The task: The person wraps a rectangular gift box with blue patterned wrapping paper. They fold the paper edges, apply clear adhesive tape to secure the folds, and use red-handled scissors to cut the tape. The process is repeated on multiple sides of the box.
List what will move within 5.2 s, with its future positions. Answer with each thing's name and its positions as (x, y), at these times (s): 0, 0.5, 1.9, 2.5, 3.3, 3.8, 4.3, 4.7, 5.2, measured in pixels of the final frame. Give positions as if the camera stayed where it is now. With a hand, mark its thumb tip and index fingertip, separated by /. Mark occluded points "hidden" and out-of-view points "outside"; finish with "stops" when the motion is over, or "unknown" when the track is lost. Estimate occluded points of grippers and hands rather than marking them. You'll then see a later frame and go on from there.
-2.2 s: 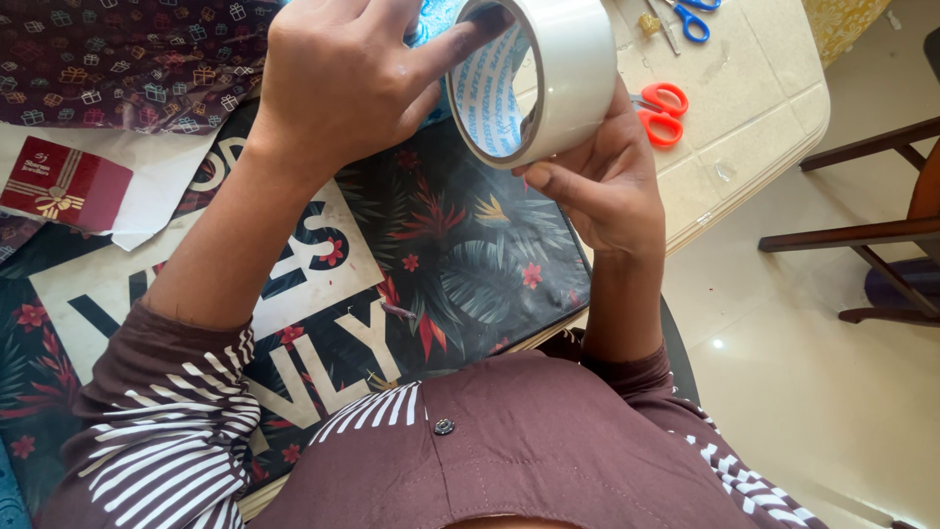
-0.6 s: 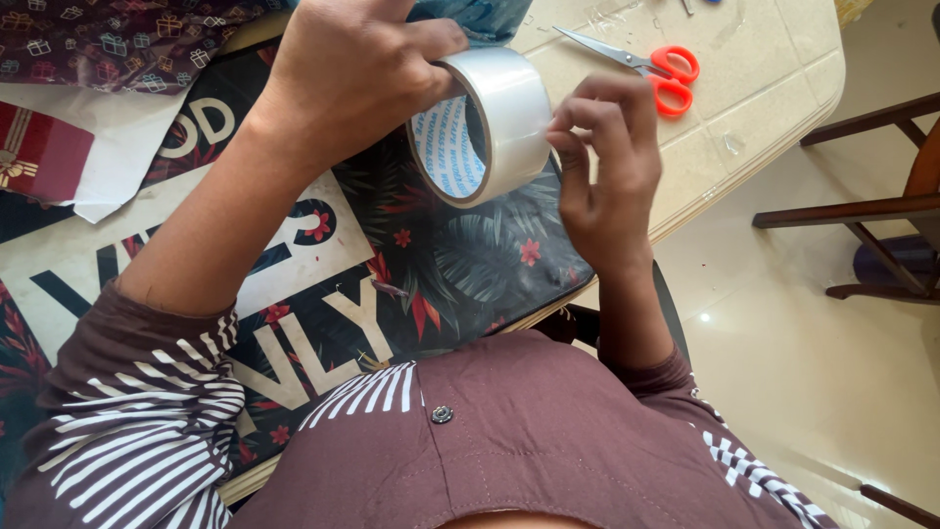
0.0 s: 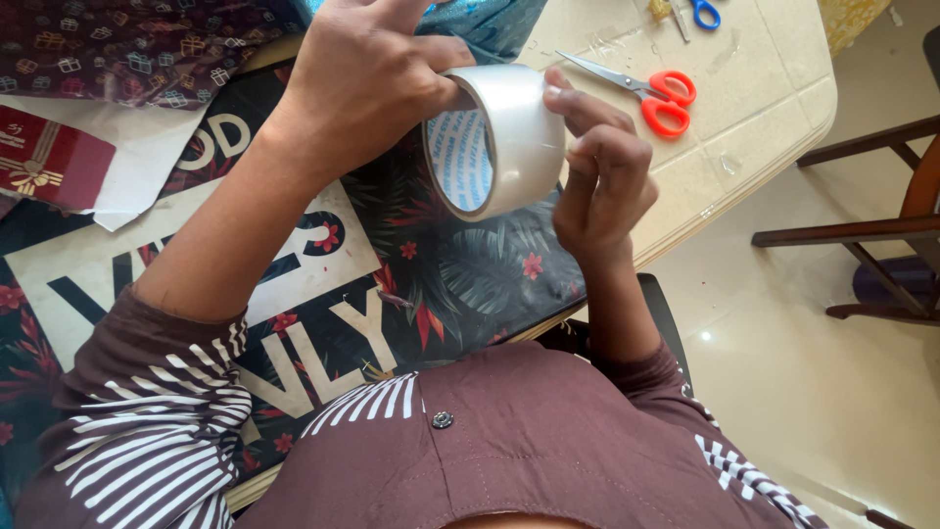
clear tape roll: (493, 141) (476, 132) (488, 134) (487, 140) (480, 140) (479, 138) (524, 219) (506, 204) (517, 200)
gift box in blue wrapping paper: (477, 21) (477, 20) (478, 10) (472, 4) (473, 11) (467, 7) (427, 53) stops
left hand: (445, 74)/(442, 71) (440, 63)/(421, 68) (437, 68)/(434, 65) (444, 81)/(443, 67) (440, 81)/(438, 69) (443, 85)/(438, 81) (447, 97)/(477, 112) (552, 200)/(545, 48) (555, 195)/(529, 54)
right hand: (576, 142)/(583, 136) (526, 137)/(541, 126) (526, 150)/(562, 140) (539, 148)/(551, 155) (548, 168)/(566, 168) (546, 156)/(558, 147) (538, 163)/(545, 153) (546, 144)/(545, 125) (567, 136)/(614, 94)

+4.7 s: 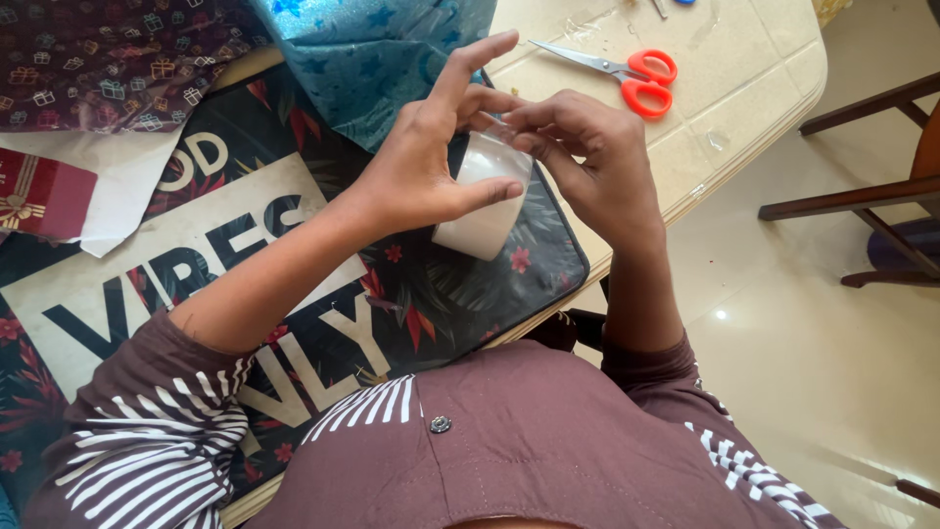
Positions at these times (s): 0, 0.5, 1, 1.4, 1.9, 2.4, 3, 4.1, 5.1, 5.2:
clear tape roll: (482, 198) (496, 190) (495, 198) (495, 193) (507, 200) (511, 209) (503, 211) (498, 210) (506, 214) (506, 214)
red-handled scissors: (629, 75) (629, 75) (629, 75) (629, 75) (631, 70) (670, 174) (616, 184) (605, 182) (615, 190) (615, 190)
left hand: (528, 191)/(504, 36) (533, 185)/(490, 44) (528, 195)/(532, 167) (521, 193)/(536, 142) (524, 198)/(536, 130) (511, 221)/(538, 134) (513, 231)/(540, 145) (509, 235)/(532, 151) (513, 236)/(541, 154) (514, 238)/(543, 153)
right hand: (519, 134)/(514, 115) (539, 124)/(579, 76) (536, 111)/(614, 76) (700, 51)/(729, 53) (645, 91)/(652, 63) (670, 220)/(659, 167) (627, 241)/(620, 174) (615, 207)/(662, 181) (608, 233)/(664, 189) (608, 230)/(666, 189)

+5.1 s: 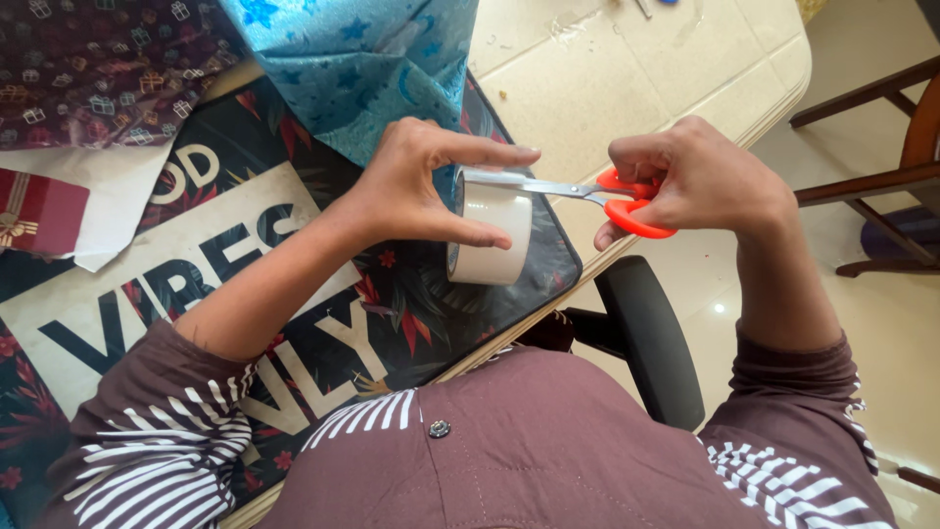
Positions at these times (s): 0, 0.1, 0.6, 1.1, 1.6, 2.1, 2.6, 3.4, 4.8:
clear tape roll: (491, 225) (490, 226) (486, 224) (500, 240) (554, 188) (604, 137) stops
red-handled scissors: (604, 197) (603, 197) (628, 182) (652, 102) (667, 112) stops
gift box in blue wrapping paper: (360, 51) (360, 51) (360, 51) (360, 51) (360, 51) (360, 51) (360, 51) (397, 52) (366, 23)
piece of clear tape: hidden hidden hidden (530, 117) (493, 84) (509, 126) (503, 129) (482, 187) (479, 222)
left hand: (505, 242)/(531, 157) (506, 243)/(533, 156) (503, 250)/(508, 63) (535, 261)/(507, 67) (521, 214)/(455, 50) (445, 155)/(478, 36) (437, 154)/(484, 51) (384, 44)/outside outside
right hand: (603, 235)/(660, 189) (603, 232)/(661, 189) (629, 198)/(680, 182) (649, 116)/(680, 103) (555, 242)/(566, 187) (525, 171)/(578, 100) (527, 147)/(548, 132) (509, 177)/(510, 162) (508, 212)/(491, 151)

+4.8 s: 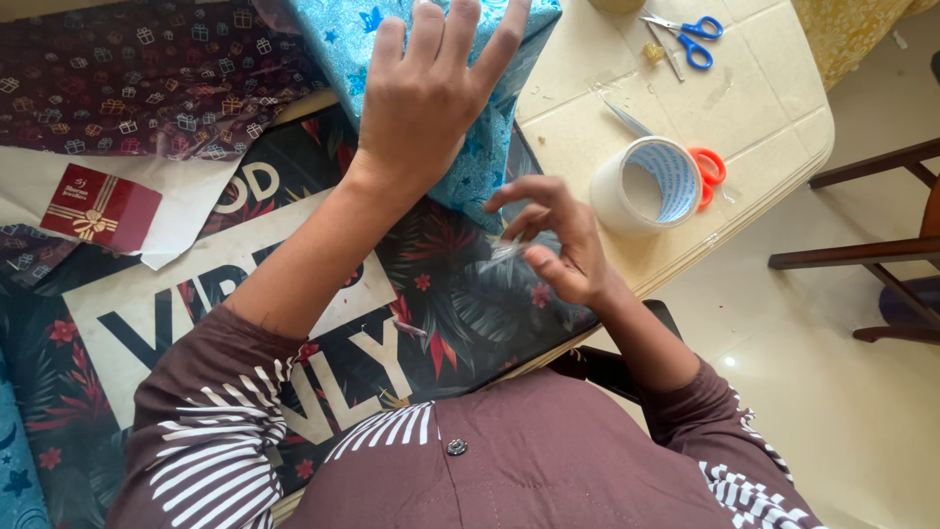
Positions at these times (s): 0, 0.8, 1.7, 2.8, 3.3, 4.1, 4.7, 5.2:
gift box in blue wrapping paper: (426, 66) (432, 81) (445, 92) (429, 79) (445, 74) (421, 80) (416, 80) (411, 76)
piece of clear tape: (507, 253) hidden (537, 264) (547, 161) (508, 49) (531, 237) (541, 173) (568, 118)
left hand: (459, 39)/outside (448, 49)/outside (452, 42)/outside (460, 60)/(485, 25) (444, 136)/(426, 40) (472, 155)/(498, 134) (479, 216)/(474, 122) (462, 180)/(484, 147)
right hand: (537, 246)/(524, 187) (600, 220)/(549, 214) (554, 263)/(532, 201) (566, 170)/(547, 116) (546, 47)/(479, 47) (553, 247)/(541, 214) (564, 185)/(550, 145) (597, 117)/(571, 87)

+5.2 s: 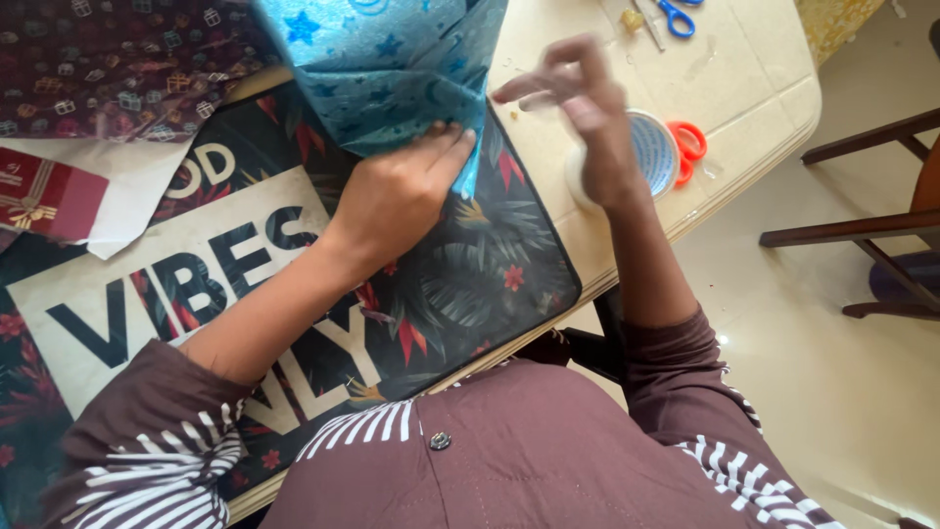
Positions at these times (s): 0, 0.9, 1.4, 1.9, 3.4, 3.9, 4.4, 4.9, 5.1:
gift box in blue wrapping paper: (389, 56) (340, 105) (348, 107) (354, 115) (345, 112) (344, 100) (366, 106) (357, 97) (353, 95)
piece of clear tape: (546, 97) (489, 130) (484, 128) (501, 125) (422, 225) (379, 178) (453, 133) (436, 298) (412, 273)
left hand: (443, 162)/(465, 129) (333, 200)/(268, 138) (373, 116)/(375, 1) (347, 157)/(355, 11) (355, 289)/(360, 267) (345, 280)/(365, 255) (370, 257)/(388, 236) (342, 179)/(367, 159) (327, 157)/(352, 143)
right hand: (575, 94)/(550, 66) (507, 154)/(484, 144) (506, 143)/(499, 90) (521, 133)/(502, 91) (450, 228)/(408, 174) (418, 186)/(390, 128) (486, 155)/(479, 127) (466, 292)/(452, 256) (442, 270)/(436, 235)

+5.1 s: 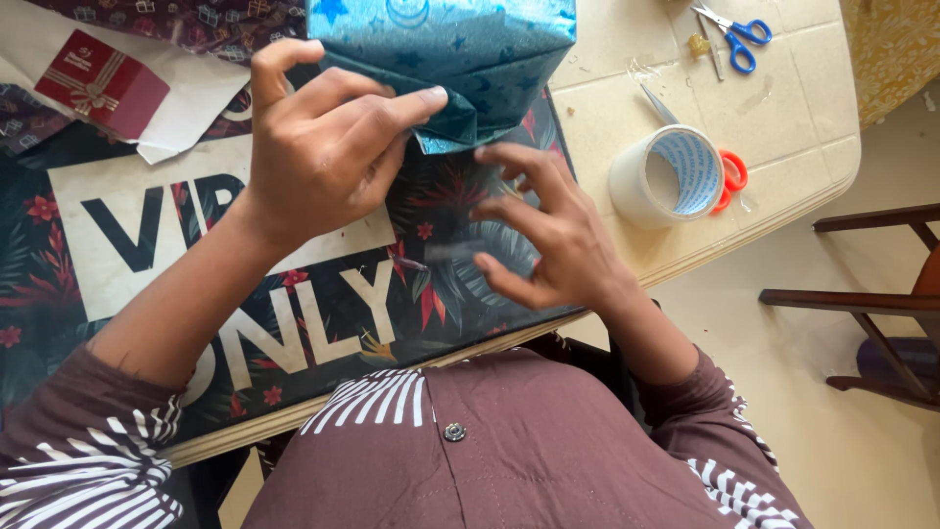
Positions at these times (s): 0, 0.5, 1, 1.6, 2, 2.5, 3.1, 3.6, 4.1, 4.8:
gift box in blue wrapping paper: (441, 51) (453, 60) (457, 41) (466, 35) (456, 37) (453, 41) (464, 38) (463, 40) (475, 38) (480, 36)
piece of clear tape: (452, 253) (478, 220) (458, 195) (447, 151) (471, 134) (508, 107) (534, 23) (480, 29) (468, 41) (473, 61)
left hand: (394, 113)/(428, 104) (415, 164)/(448, 166) (389, 80)/(423, 36) (419, 113)/(426, 34) (416, 105)/(423, 8) (412, 73)/(414, 25) (415, 65)/(459, 42) (440, 74)/outside (449, 68)/outside (435, 63)/(443, 25)
right hand: (483, 256)/(486, 219) (505, 226)/(493, 198) (486, 209)/(478, 176) (470, 170)/(448, 114) (490, 162)/(462, 100) (530, 122)/(524, 73) (556, 38)/(570, 24) (506, 54)/(519, 58) (491, 62)/(490, 13) (492, 81)/(497, 100)

